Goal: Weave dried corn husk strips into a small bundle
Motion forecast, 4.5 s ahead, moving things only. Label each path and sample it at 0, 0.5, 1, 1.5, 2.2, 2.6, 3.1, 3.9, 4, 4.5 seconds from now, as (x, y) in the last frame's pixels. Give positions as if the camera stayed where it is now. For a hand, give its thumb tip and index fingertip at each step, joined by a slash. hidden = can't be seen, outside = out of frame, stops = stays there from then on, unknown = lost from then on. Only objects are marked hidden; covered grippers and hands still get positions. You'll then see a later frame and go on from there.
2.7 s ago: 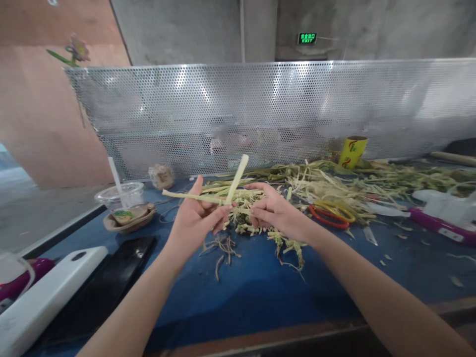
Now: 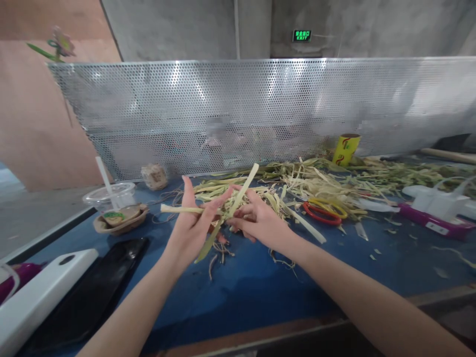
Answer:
woven corn husk strips: (228, 215) (230, 227) (233, 219) (245, 202) (233, 213) (226, 212) (229, 214) (237, 219) (237, 217) (236, 212)
right hand: (228, 222)/(228, 192) (222, 236)/(223, 230) (227, 224)/(222, 220) (237, 203)/(242, 203) (238, 203)/(230, 187) (237, 212)/(231, 190) (239, 217)/(225, 199) (230, 217)/(236, 226) (229, 223)/(236, 227) (236, 206)/(224, 208)

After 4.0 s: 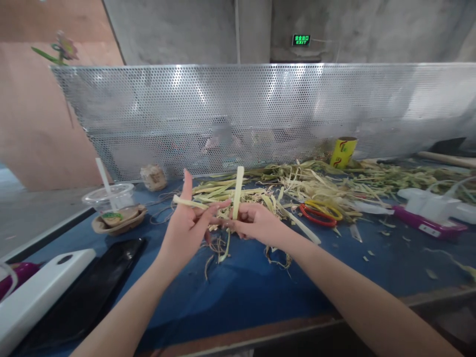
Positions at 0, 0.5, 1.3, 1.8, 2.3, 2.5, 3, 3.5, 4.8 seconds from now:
woven corn husk strips: (232, 218) (231, 213) (232, 224) (228, 220) (234, 225) (231, 222) (228, 216) (223, 212) (219, 210)
left hand: (223, 206)/(180, 174) (233, 214)/(194, 185) (236, 218)/(214, 192) (234, 221)/(206, 188) (233, 230)/(187, 174) (236, 230)/(189, 180) (232, 220)/(200, 182) (226, 211)/(204, 191) (223, 214)/(203, 189)
right hand: (223, 224)/(231, 228) (230, 207)/(220, 209) (234, 205)/(228, 207) (237, 223)/(224, 211) (229, 235)/(221, 230) (228, 225)/(230, 231) (231, 217)/(234, 201) unknown

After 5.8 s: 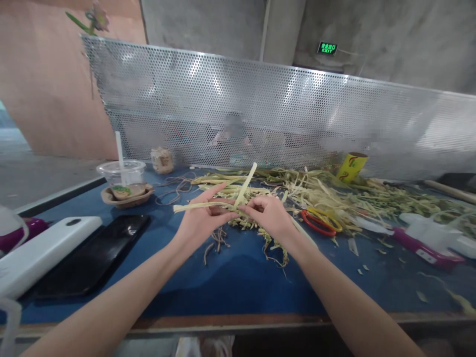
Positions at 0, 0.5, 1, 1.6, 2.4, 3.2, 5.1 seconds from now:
woven corn husk strips: (235, 206) (229, 203) (231, 207) (238, 206) (232, 211) (236, 205) (236, 221)
left hand: (240, 214)/(227, 183) (236, 208)/(225, 187) (239, 214)/(226, 190) (241, 218)/(231, 189) (237, 215)/(232, 199) (236, 206)/(233, 189) (245, 227)/(247, 201)
right hand: (239, 207)/(248, 219) (245, 204)/(244, 211) (235, 214)/(235, 215) (238, 206)/(249, 207) (238, 217)/(239, 217) (232, 212)/(238, 212) (237, 223)/(227, 219)

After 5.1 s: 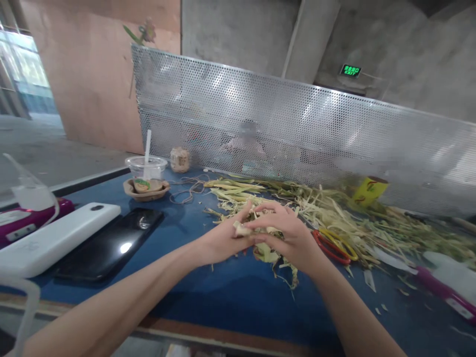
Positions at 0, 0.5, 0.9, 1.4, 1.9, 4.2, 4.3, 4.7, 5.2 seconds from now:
woven corn husk strips: (251, 231) (255, 237) (252, 237) (249, 236) (248, 236) (241, 217) (241, 214) (243, 212) (249, 211)
left hand: (261, 238)/(263, 212) (256, 235)/(247, 200) (254, 233)/(246, 198) (255, 233)/(248, 200) (254, 232)/(253, 204) unknown
right hand: (254, 234)/(244, 228) (263, 235)/(263, 240) (259, 240)/(264, 247) (256, 241)/(260, 247) (258, 239)/(261, 246) (247, 230)/(232, 219) (247, 231)/(233, 225) (246, 225)/(254, 239) (248, 221)/(253, 237)

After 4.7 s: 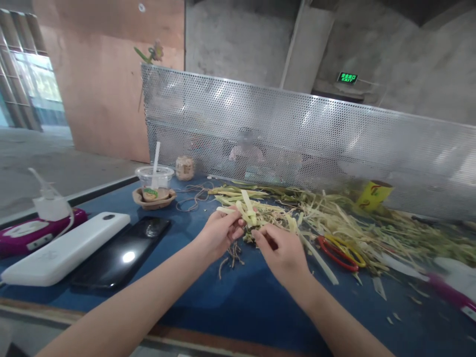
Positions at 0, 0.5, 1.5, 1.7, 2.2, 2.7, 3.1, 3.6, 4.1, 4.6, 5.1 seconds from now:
woven corn husk strips: (251, 219) (256, 218) (262, 214) (263, 216) (260, 216) (259, 217) (262, 216) (255, 210) (252, 210) (260, 220) (262, 218)
left hand: (247, 211)/(248, 214) (254, 211)/(253, 212) (250, 216)/(254, 204) (256, 212)/(250, 196) (259, 208)/(248, 189) (263, 212)/(253, 199) (265, 217)/(254, 201) (262, 213)/(243, 192) (250, 202)/(241, 191) (267, 223)/(242, 191) (265, 219)/(239, 190)
right hand: (254, 231)/(262, 245) (255, 228)/(260, 243) (263, 220)/(266, 229) (264, 220)/(263, 227) (259, 225)/(260, 228) (257, 227)/(261, 233) (260, 228)/(267, 234) (263, 236)/(268, 239) (264, 219)/(260, 231) (270, 216)/(271, 235) (274, 215)/(270, 209)

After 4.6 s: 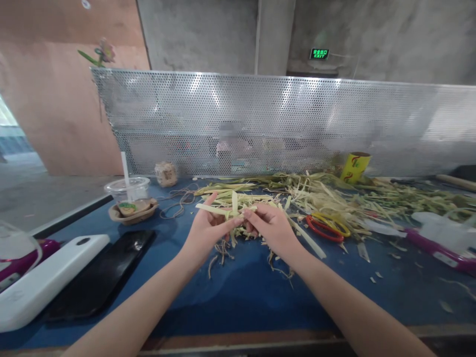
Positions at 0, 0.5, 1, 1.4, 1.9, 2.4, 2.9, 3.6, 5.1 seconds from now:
woven corn husk strips: (237, 215) (239, 213) (235, 209) (232, 207) (239, 212) (240, 215) (250, 210) (255, 214) (247, 217)
left hand: (243, 217)/(218, 188) (240, 214)/(215, 188) (238, 212)/(218, 189) (233, 209)/(211, 184) (238, 216)/(211, 184) (240, 216)/(215, 187) (243, 224)/(227, 189) (240, 215)/(217, 186) (241, 231)/(215, 198)
right hand: (244, 210)/(249, 228) (248, 208)/(246, 202) (243, 209)/(241, 214) (252, 208)/(241, 202) (236, 231)/(237, 226) (232, 230)/(233, 227) (243, 218)/(242, 212) (244, 214)/(244, 217) (240, 216)/(244, 224)

